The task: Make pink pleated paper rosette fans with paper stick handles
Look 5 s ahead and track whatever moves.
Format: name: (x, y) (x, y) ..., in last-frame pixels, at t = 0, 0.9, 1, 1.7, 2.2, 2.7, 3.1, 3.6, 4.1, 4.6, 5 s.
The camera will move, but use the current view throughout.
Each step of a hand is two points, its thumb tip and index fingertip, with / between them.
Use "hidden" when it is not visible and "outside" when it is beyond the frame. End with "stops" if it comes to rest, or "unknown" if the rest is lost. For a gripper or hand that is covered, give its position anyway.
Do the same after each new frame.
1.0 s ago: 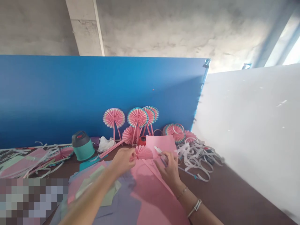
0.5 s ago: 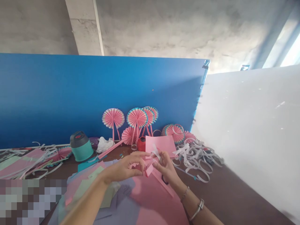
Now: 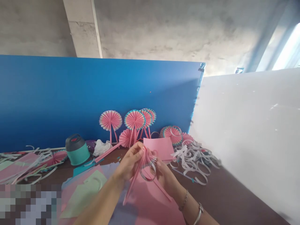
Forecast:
pink pleated paper fan with stick handles: (146, 160) (138, 161) (138, 161) (133, 160) (120, 154) (121, 151) (121, 154) stops
roll of double-sided tape: (148, 171) (150, 178) (149, 178) (149, 180) (141, 159) (135, 165) stops
left hand: (144, 152)/(143, 151) (139, 153)/(142, 155) (141, 155)/(142, 156) (137, 154)/(136, 157) (120, 147)/(123, 151) (120, 144)/(125, 144) (120, 146)/(125, 150) (120, 149)/(125, 150) (124, 150)/(126, 151) (125, 150)/(125, 151) (122, 147)/(126, 152)
right hand: (156, 161)/(151, 160) (150, 165)/(152, 170) (150, 165)/(152, 170) (152, 165)/(154, 170) (142, 145)/(144, 151) (132, 151)/(134, 156) (130, 155)/(133, 160) (128, 156)/(131, 161) stops

